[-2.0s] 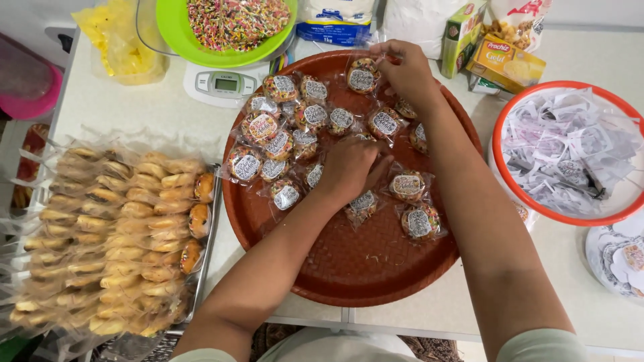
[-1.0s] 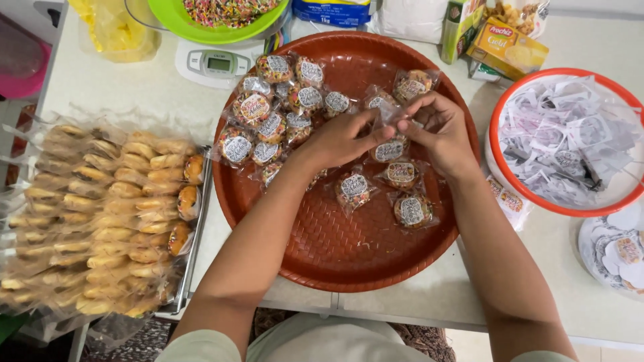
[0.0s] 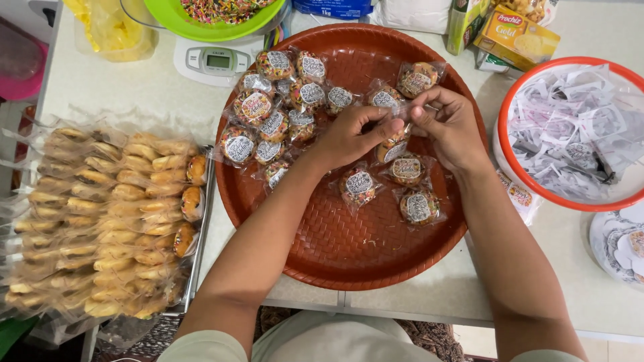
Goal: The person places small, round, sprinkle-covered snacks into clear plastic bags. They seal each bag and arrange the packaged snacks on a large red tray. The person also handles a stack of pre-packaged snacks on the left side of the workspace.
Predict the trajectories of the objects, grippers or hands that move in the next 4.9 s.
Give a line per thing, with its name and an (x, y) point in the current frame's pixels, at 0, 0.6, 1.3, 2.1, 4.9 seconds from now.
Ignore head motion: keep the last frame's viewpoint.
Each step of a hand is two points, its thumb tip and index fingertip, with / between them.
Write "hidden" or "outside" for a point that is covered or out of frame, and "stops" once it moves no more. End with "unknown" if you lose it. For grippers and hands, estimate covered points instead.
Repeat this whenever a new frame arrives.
sprinkle snack in labeled clear bag: (392, 141) (386, 124) (389, 134) (389, 135) (393, 121)
left hand: (403, 119)/(390, 144) (382, 107)/(387, 91) (387, 119)/(394, 107) (386, 122)/(384, 115) (390, 110)/(385, 119)
right hand: (410, 109)/(412, 106) (413, 103)/(418, 99) (391, 120)/(394, 109) (387, 126)/(395, 124) unknown

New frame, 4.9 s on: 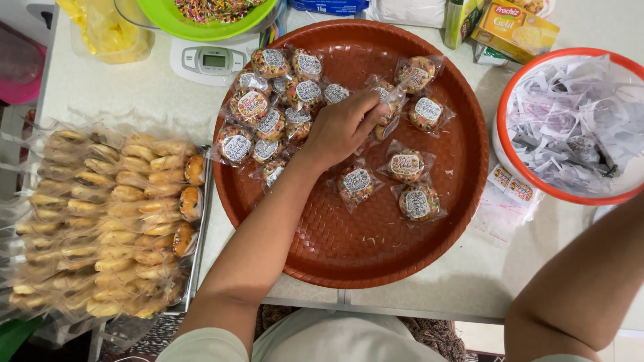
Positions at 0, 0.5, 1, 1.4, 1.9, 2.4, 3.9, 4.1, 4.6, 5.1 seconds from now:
sprinkle snack in labeled clear bag: (387, 117) (392, 119) (393, 124) (394, 116) (395, 116) (394, 111) (394, 107) (394, 107) (397, 111) (402, 119)
left hand: (384, 106)/(379, 115) (379, 100)/(386, 84) (383, 101)/(391, 102) (380, 92)/(381, 103) (379, 88)/(378, 104) (380, 84)/(378, 102) (375, 89)/(371, 106) (373, 90)/(370, 108) (375, 98)/(373, 123) (379, 118)/(375, 119)

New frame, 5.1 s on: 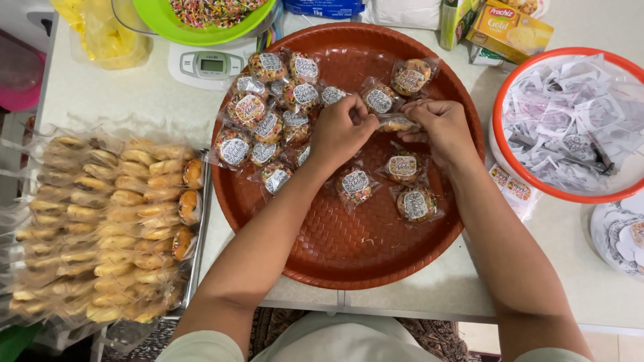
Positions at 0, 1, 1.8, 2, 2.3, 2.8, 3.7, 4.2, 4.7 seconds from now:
sprinkle snack in labeled clear bag: (393, 123) (382, 102) (382, 110) (384, 107) (385, 104) (389, 107) (396, 100) (386, 93) (357, 87)
left hand: (371, 123)/(367, 123) (382, 113)/(370, 100) (391, 126)/(379, 106) (392, 124)/(379, 111) (390, 117)/(370, 115) (377, 103)/(369, 107) (365, 99)/(366, 105) (375, 124)/(369, 117) (385, 136)/(372, 95)
right hand: (406, 109)/(413, 128) (392, 107)/(396, 87) (386, 117)/(386, 96) (390, 116)/(388, 97) (392, 110)/(391, 95) (397, 105)/(398, 91) (404, 97)/(417, 83) (404, 105)/(408, 80) (425, 109)/(416, 95)

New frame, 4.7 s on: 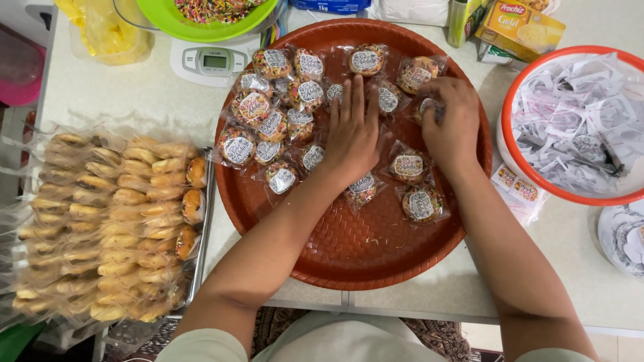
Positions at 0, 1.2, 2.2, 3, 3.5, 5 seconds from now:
sprinkle snack in labeled clear bag: (429, 111) (425, 134) (432, 149) (437, 135) stops
left hand: (389, 132)/(376, 91) (396, 159)/(383, 111) (381, 244)/(369, 230) (304, 207)/(307, 197) (178, 233)/(144, 217) (166, 153)/(159, 160)
right hand: (431, 105)/(422, 90) (412, 138)/(412, 119) (391, 211)/(389, 205) (455, 205)/(460, 200) (380, 262)/(391, 251) (392, 193)/(395, 191)

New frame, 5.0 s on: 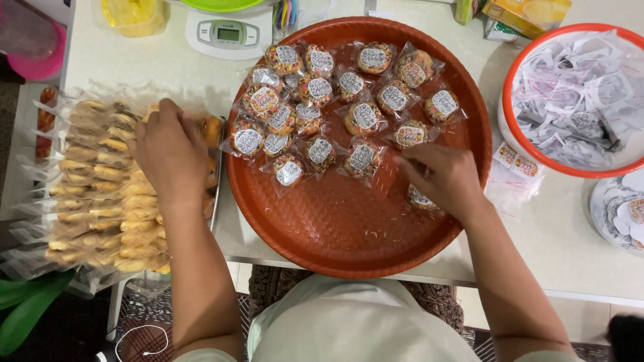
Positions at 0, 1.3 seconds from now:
sprinkle snack in open clear bag: (211, 132) (398, 101)
left hand: (187, 119)/(182, 125) (391, 109)/(389, 101)
right hand: (398, 161)/(401, 160) (388, 105)/(419, 65)

